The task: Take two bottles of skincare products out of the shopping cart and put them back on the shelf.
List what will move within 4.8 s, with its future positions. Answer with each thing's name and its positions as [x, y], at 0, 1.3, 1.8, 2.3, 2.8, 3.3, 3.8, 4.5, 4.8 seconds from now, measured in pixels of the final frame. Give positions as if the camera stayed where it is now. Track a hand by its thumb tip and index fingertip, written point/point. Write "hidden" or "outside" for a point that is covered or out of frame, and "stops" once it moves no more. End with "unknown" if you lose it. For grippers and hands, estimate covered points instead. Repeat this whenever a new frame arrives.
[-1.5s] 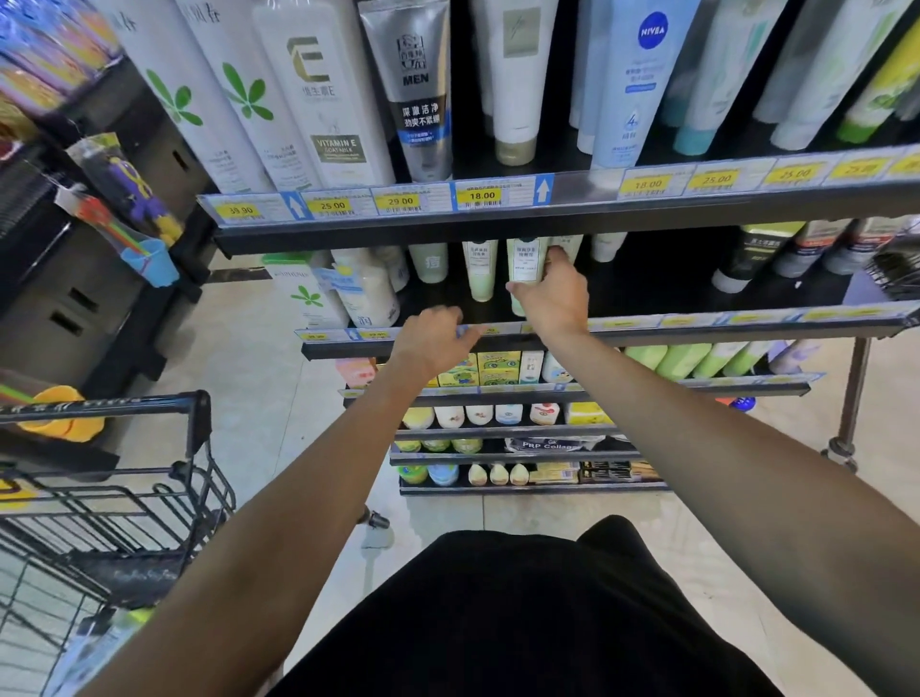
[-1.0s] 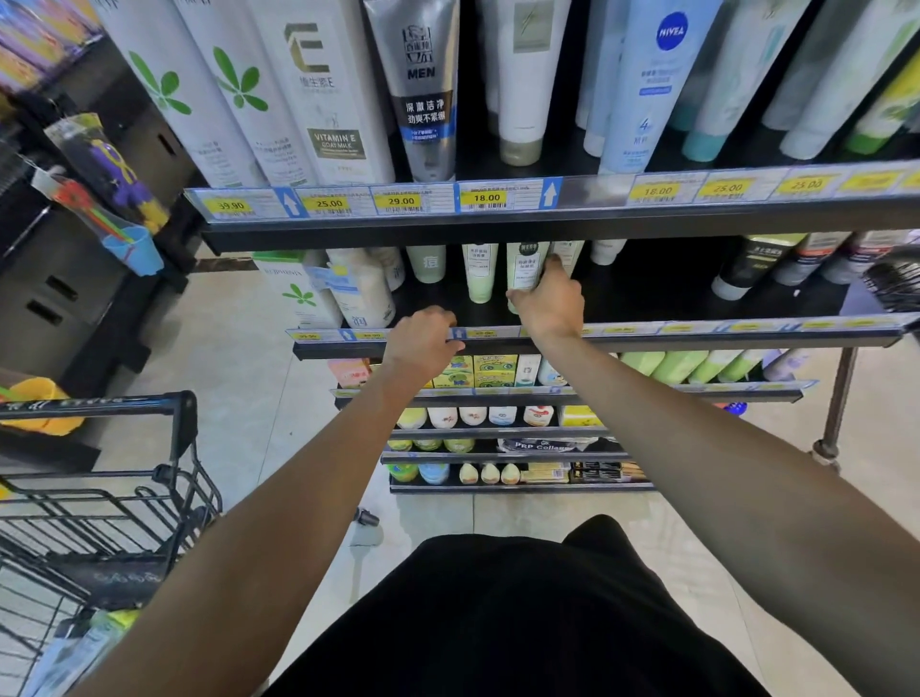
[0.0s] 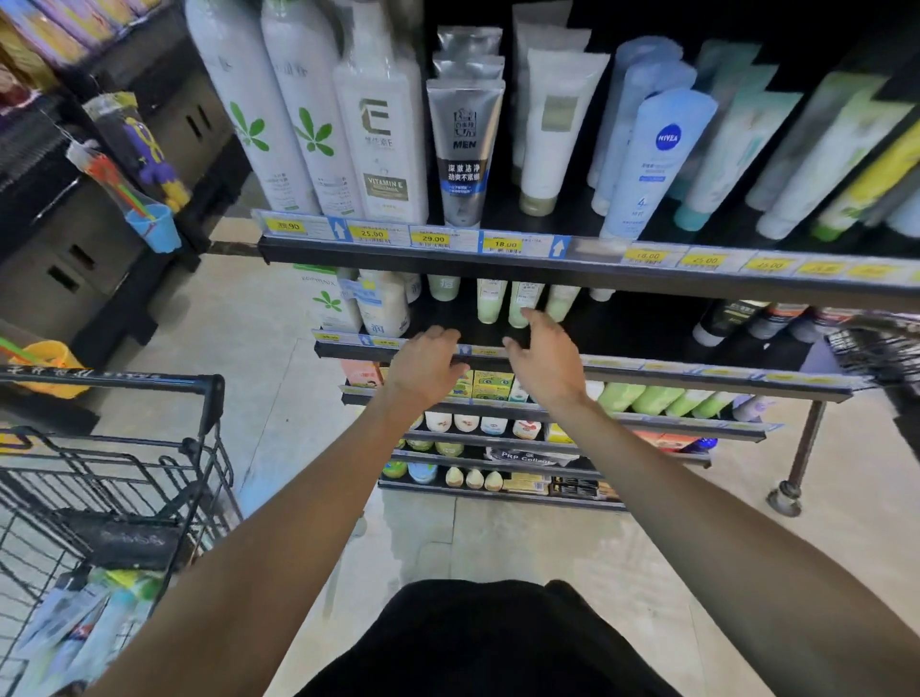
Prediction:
yellow tube with green cap: hidden [102, 596] [102, 596] [96, 593] [107, 590] [18, 622] outside [356, 543] [624, 587]
black and lime tube with white cap: hidden outside outside outside outside outside outside [178, 605] [424, 629]
left hand: [465, 362]/[454, 337] outside outside outside outside outside outside [155, 675]/[207, 618] outside/[438, 651]
right hand: [507, 338]/[522, 313] outside [1, 696]/[16, 663] [111, 615]/[122, 588] [117, 608]/[125, 589] [22, 627]/[28, 589] outside [318, 640]/[371, 568] [574, 690]/[618, 573]

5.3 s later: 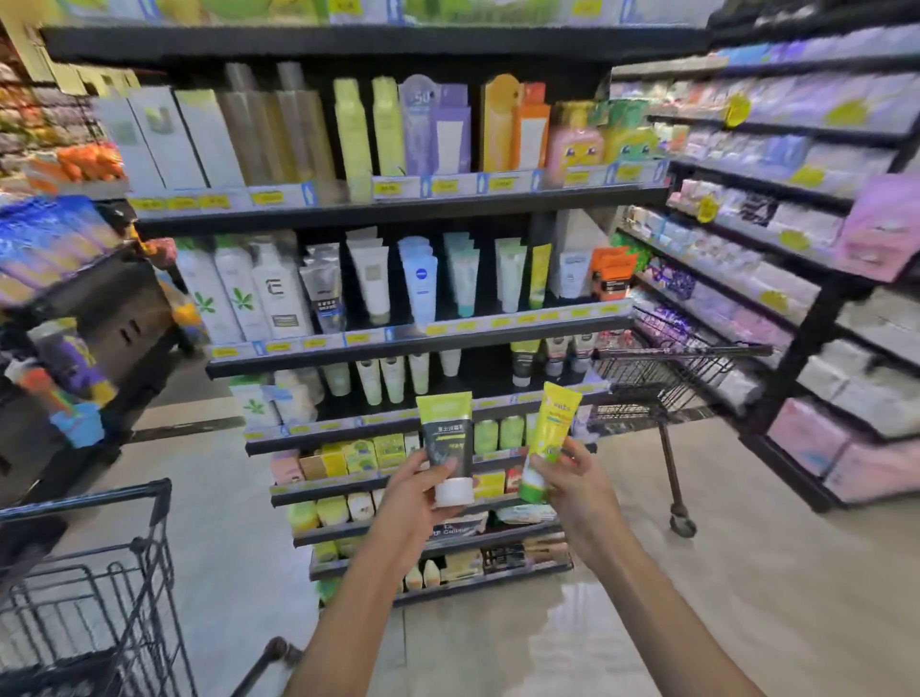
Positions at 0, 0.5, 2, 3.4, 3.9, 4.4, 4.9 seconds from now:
yellow tube with green cap: [549, 437] [594, 373] [540, 289] [528, 288] stops
black and lime tube with white cap: [448, 444] [502, 373] [478, 346] [501, 373] stops
left hand: [455, 466]/[449, 454] [510, 395]/[505, 382] [485, 364]/[482, 355] [513, 392]/[501, 386] [501, 380]/[486, 367] [498, 391]/[485, 372] [486, 395]/[466, 380]
right hand: [522, 460]/[534, 440] [577, 382]/[582, 369] [538, 296]/[547, 285] [549, 385]/[550, 384] [549, 385]/[550, 387] [550, 388]/[549, 387] [541, 394]/[536, 384]

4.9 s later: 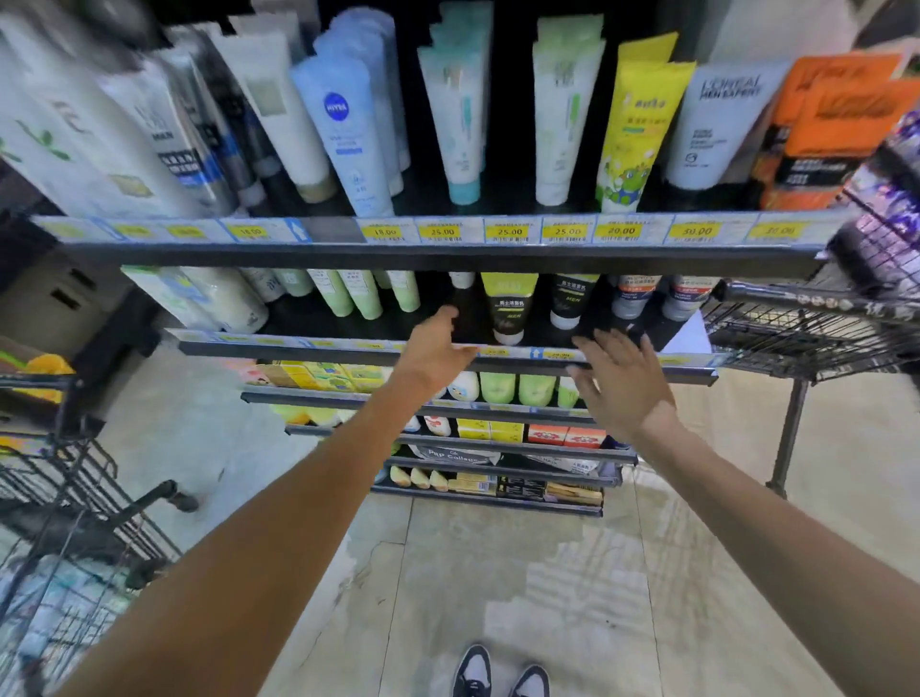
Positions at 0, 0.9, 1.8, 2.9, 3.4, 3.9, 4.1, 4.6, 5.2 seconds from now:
white tube with gold square label: hidden outside outside outside outside outside outside outside [130, 177]
black and lime tube with white cap: hidden hidden hidden [27, 600] outside outside outside [63, 462] [303, 238]
left hand: [477, 351]/[456, 315] outside outside outside outside outside outside outside [167, 254]/[146, 196]
right hand: [576, 365]/[578, 341] outside outside [17, 614]/[38, 597] outside outside outside [8, 513]/[74, 455] [258, 262]/[302, 226]

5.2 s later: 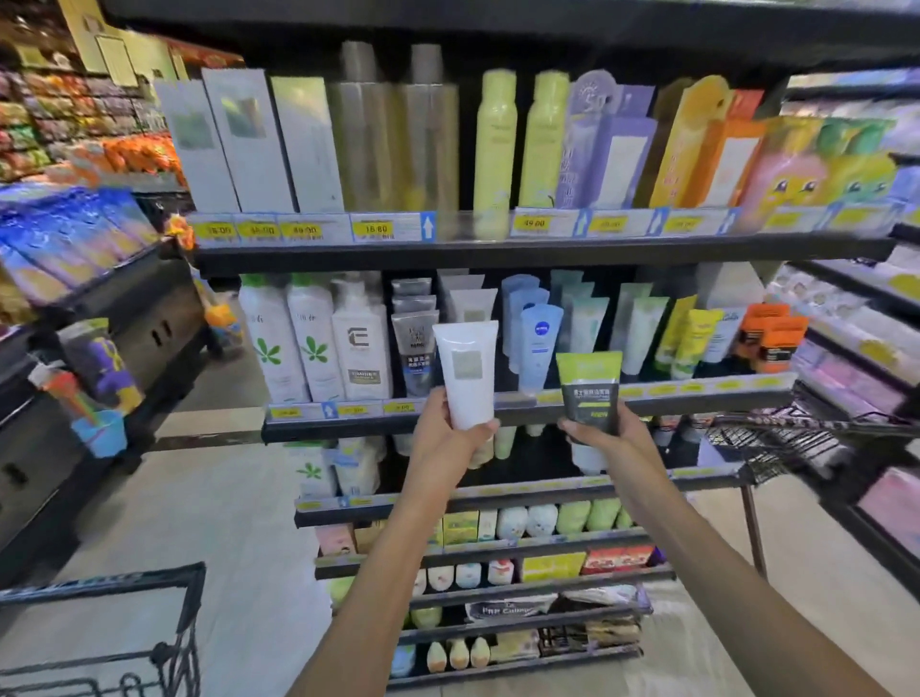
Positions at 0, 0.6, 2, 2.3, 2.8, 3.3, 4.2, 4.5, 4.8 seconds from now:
white tube with gold square label: [467, 375] [484, 328] [477, 343] stops
black and lime tube with white cap: [589, 404] [625, 365] [703, 434] [684, 442] [661, 439] [642, 441] stops
left hand: [494, 421]/[464, 385] [502, 367]/[476, 345] [541, 417]/[517, 404] [584, 483]/[565, 465] [570, 489]/[552, 471] [563, 490]/[548, 483] [566, 522]/[529, 501] [467, 609]/[427, 603] outside
right hand: [560, 420]/[574, 397] [600, 378]/[609, 361] [695, 446]/[687, 429] [678, 455]/[676, 440] [653, 449]/[658, 438] [639, 456]/[643, 442] [631, 511]/[616, 478] [529, 560]/[508, 517] outside/[319, 661]

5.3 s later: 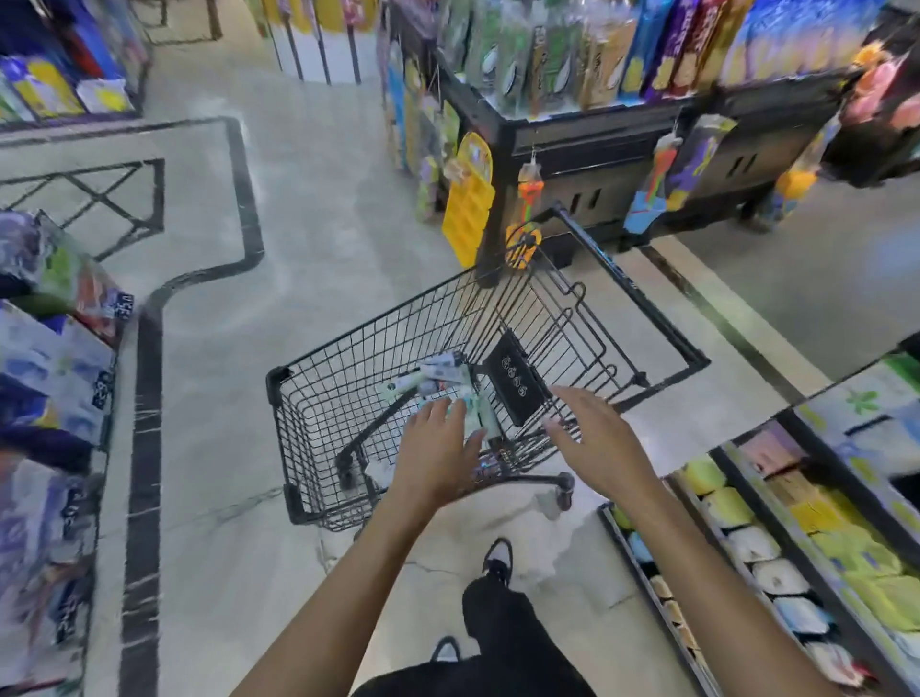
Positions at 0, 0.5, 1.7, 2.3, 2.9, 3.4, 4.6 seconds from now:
pale green tube with round logo: [402, 384] [402, 384] [409, 382] [401, 351] [442, 306] [595, 434] outside
white tube with pale green top: [446, 374] [446, 374] [437, 378] [457, 350] [533, 329] [697, 516] outside
left hand: [481, 428]/[461, 405] [437, 381]/[419, 370] [400, 395]/[397, 383] [404, 352]/[394, 342] [449, 284]/[454, 287] [622, 399]/[630, 398] outside
right hand: [547, 418]/[552, 385] [487, 363]/[488, 347] [448, 386]/[445, 371] [466, 355]/[463, 345] [540, 314]/[541, 314] [733, 479]/[721, 477] outside

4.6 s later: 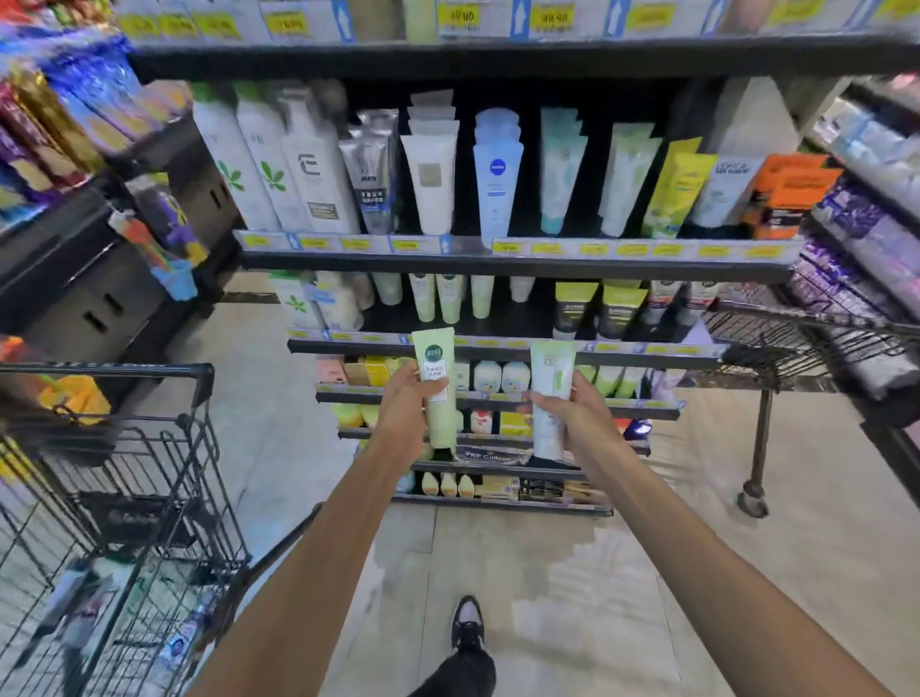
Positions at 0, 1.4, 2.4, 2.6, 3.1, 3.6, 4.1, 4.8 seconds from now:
pale green tube with round logo: [437, 387] [479, 302] [451, 282] [445, 277] hidden hidden hidden hidden
white tube with pale green top: [549, 397] [539, 329] [601, 263] [628, 186] [627, 174] [629, 194] [629, 193] [625, 180]
left hand: [446, 386]/[438, 368] [492, 307]/[476, 299] [513, 264]/[502, 251] [531, 245]/[521, 219] [520, 268]/[513, 238] [518, 269]/[512, 239] [519, 266]/[513, 238] [507, 267]/[503, 235]
right hand: [529, 397]/[538, 374] [523, 330]/[534, 315] [582, 269]/[597, 240] [607, 196]/[638, 159] [612, 183]/[644, 126] [619, 206]/[635, 157] [614, 193]/[636, 156] [605, 202]/[619, 164]

